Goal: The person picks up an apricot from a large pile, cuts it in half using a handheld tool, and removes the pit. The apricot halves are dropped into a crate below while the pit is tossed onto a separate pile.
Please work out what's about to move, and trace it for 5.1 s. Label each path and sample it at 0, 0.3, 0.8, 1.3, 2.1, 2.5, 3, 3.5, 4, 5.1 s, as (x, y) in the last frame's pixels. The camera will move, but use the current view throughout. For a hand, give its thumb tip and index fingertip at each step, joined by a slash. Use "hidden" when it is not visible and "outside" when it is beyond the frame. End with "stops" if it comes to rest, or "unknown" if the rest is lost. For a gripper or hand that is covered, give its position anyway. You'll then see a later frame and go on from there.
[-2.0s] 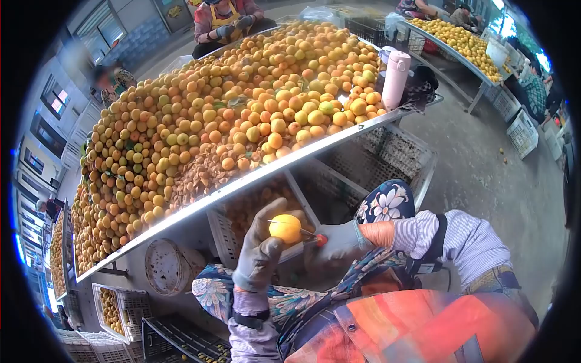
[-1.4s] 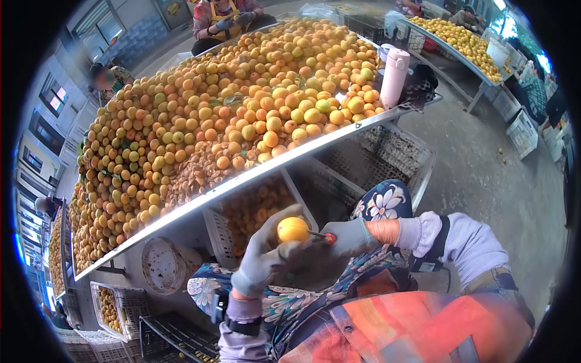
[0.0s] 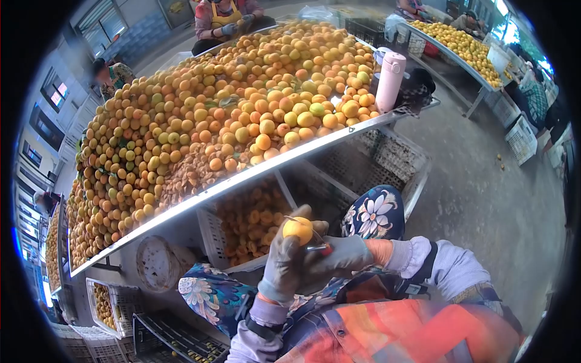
red-handled pitting knife: (321, 246) (330, 250) (329, 245) (326, 240) (311, 207) (288, 204) (271, 212) (267, 204) (261, 243) (305, 182)
apricot: (298, 231) (304, 240) (307, 235) (300, 229) (265, 228) (274, 227) (260, 233) (248, 242) hidden (280, 243)
left hand: (302, 242)/(307, 212) (314, 252)/(315, 220) (312, 242)/(316, 224) (318, 237)/(307, 221) (280, 232)/(264, 216) (287, 232)/(266, 213) (247, 223)/(265, 226) (226, 237)/(253, 234) (240, 232)/(266, 240) (265, 236)/(287, 234)
right hand: (317, 273)/(308, 268) (326, 279)/(314, 272) (323, 273)/(321, 271) (324, 262)/(322, 262) (292, 221)/(292, 223) (273, 213)/(271, 216) (259, 221)/(266, 222) (252, 215)/(254, 209) (263, 253)/(256, 238) (286, 180)/(275, 189)

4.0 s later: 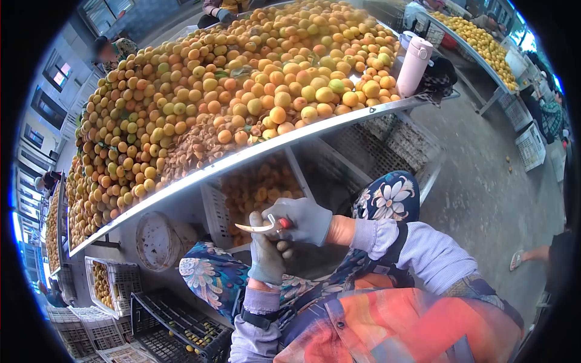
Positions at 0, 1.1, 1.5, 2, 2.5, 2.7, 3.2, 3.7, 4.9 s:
red-handled pitting knife: (272, 224) (328, 160) (322, 161) (328, 157) (352, 109) (350, 130) (356, 129) (356, 131) (346, 140)
apricot: hidden (292, 225) (294, 220) (293, 214) (211, 134) (181, 118) hidden hidden hidden
apricot: hidden hidden hidden hidden hidden hidden hidden (283, 53) (280, 188)
left hand: (250, 212)/(278, 222) (277, 216)/(301, 216) (289, 215)/(297, 211) (280, 210)/(295, 208) (221, 121)/(220, 125) (193, 111)/(189, 111) (254, 172)/(246, 154) (292, 68)/(289, 54) (256, 186)/(281, 174)
right hand: (274, 235)/(266, 218) (307, 157)/(294, 166) (300, 159)/(289, 165) (307, 151)/(298, 159) (330, 101)/(314, 107) (330, 123)/(320, 130) (338, 127)/(329, 135) (341, 129)/(333, 135) (328, 146)/(322, 153)

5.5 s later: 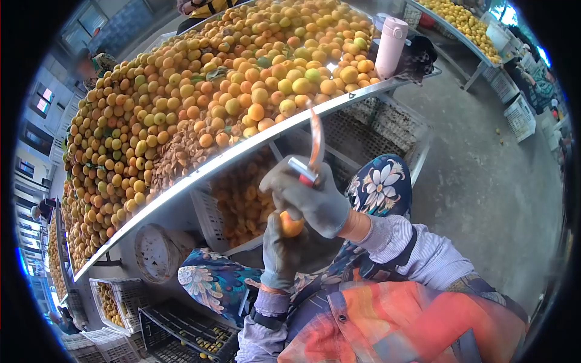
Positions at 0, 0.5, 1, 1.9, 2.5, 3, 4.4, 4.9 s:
red-handled pitting knife: (310, 172) (321, 158) (282, 222) (296, 222) (294, 216) (297, 219) (299, 213) (295, 215)
apricot: (290, 223) (278, 226) (256, 219) (272, 215) (277, 206) (280, 202) (284, 199) (285, 200)
left hand: (271, 217)/(291, 211) (257, 223)/(280, 209) (254, 227)/(247, 198) (282, 225)/(265, 190) (284, 211)/(270, 185) (276, 203)/(286, 191) (283, 199)/(279, 187) (288, 194)/(288, 190)
right hand: (275, 184)/(267, 190) (306, 144)/(295, 156) (276, 238)/(283, 242) (295, 237)/(296, 239) (287, 233)/(290, 231) (291, 229)/(291, 230) (296, 228)/(295, 230) (288, 224)/(288, 226)

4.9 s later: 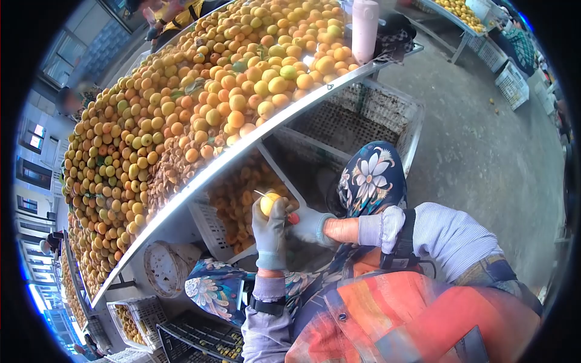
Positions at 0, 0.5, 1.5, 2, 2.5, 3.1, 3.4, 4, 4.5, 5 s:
red-handled pitting knife: (289, 216) (276, 221) (292, 171) (272, 164) (256, 182) (259, 180) (261, 187) (267, 191) (290, 160) (271, 102)
apricot: (272, 204) (261, 210) (259, 201) (253, 186) (245, 209) (246, 203) (244, 220) (278, 231) (273, 218) (242, 147)
left hand: (275, 198)/(275, 194) (261, 206)/(266, 203) (272, 207)/(247, 186) (262, 181)/(249, 178) (225, 204)/(246, 197) (226, 217)/(221, 206) (254, 219)/(237, 206) (289, 234)/(284, 216) (282, 218)/(270, 199) (244, 139)/(240, 133)
right hand: (283, 226)/(284, 228) (272, 243)/(279, 249) (272, 172)/(271, 184) (254, 168)/(250, 176) (241, 187)/(244, 195) (244, 185)/(243, 191) (246, 194)/(244, 196) (245, 203)/(237, 208) (273, 154)/(264, 163) (267, 84)/(260, 89)

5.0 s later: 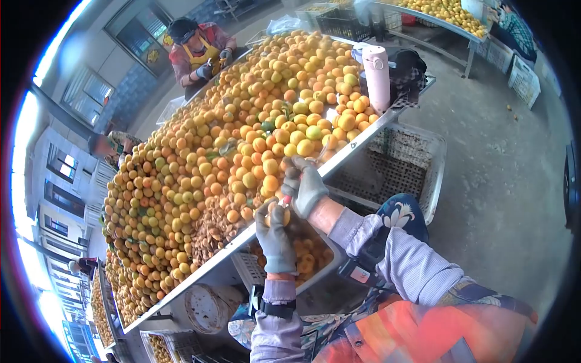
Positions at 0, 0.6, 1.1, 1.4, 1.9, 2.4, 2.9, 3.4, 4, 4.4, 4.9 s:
red-handled pitting knife: (300, 172) (342, 138) (327, 150) (344, 140) (312, 160) (300, 256) (294, 279) (297, 286) (308, 273) (308, 271) (316, 269)
apricot: (278, 216) (257, 231) hidden hidden hidden hidden hidden hidden hidden hidden hidden
apricot: hidden hidden hidden hidden (277, 174) (272, 251) (269, 277) (272, 282) (286, 276) (285, 273) (293, 270)
left hand: (279, 209)/(275, 203) (255, 219)/(259, 222) (280, 166)/(275, 153) (345, 128)/(344, 108) (293, 191)/(284, 165) (275, 262)/(263, 238) (275, 289)/(261, 260) (268, 293)/(270, 269) (276, 283)/(288, 263) (291, 280)/(283, 260) (289, 273)/(293, 258)
right hand: (295, 155)/(288, 161) (330, 126)/(322, 132) (310, 151)/(299, 158) (331, 139)/(321, 145) (299, 169)/(301, 177) (293, 273)/(299, 276) (289, 298)/(294, 299) (294, 302)/(299, 302) (308, 285)/(312, 283) (305, 288)/(308, 287) (313, 282)/(316, 283)

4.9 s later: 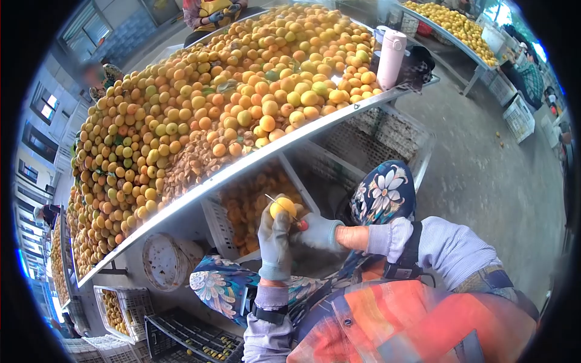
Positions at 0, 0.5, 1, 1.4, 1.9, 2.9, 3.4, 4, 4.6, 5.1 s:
red-handled pitting knife: (298, 221) (301, 221) (301, 222) (327, 207) (310, 190) (294, 184) (286, 191) (291, 162) (307, 167) (298, 130)
apricot: (283, 210) (290, 208) (294, 206) (274, 207) (295, 214) (268, 211) (261, 222) (266, 233) (293, 229) (271, 189)
left hand: (281, 210)/(283, 198) (293, 212)/(288, 201) (293, 204)/(298, 206) (274, 206)/(274, 198) (317, 221)/(289, 195) (250, 210)/(272, 209) (246, 215)/(267, 214) (239, 228)/(266, 220) (269, 219)/(296, 222) (268, 170)/(277, 174)
right hand: (294, 235)/(295, 237) (296, 240)/(299, 238) (300, 233)/(297, 234) (310, 220)/(309, 223) (292, 195)/(287, 201) (275, 187)/(276, 196) (269, 193)/(267, 207) (270, 160)/(260, 177) (290, 160)/(284, 178) (286, 116)/(275, 130)

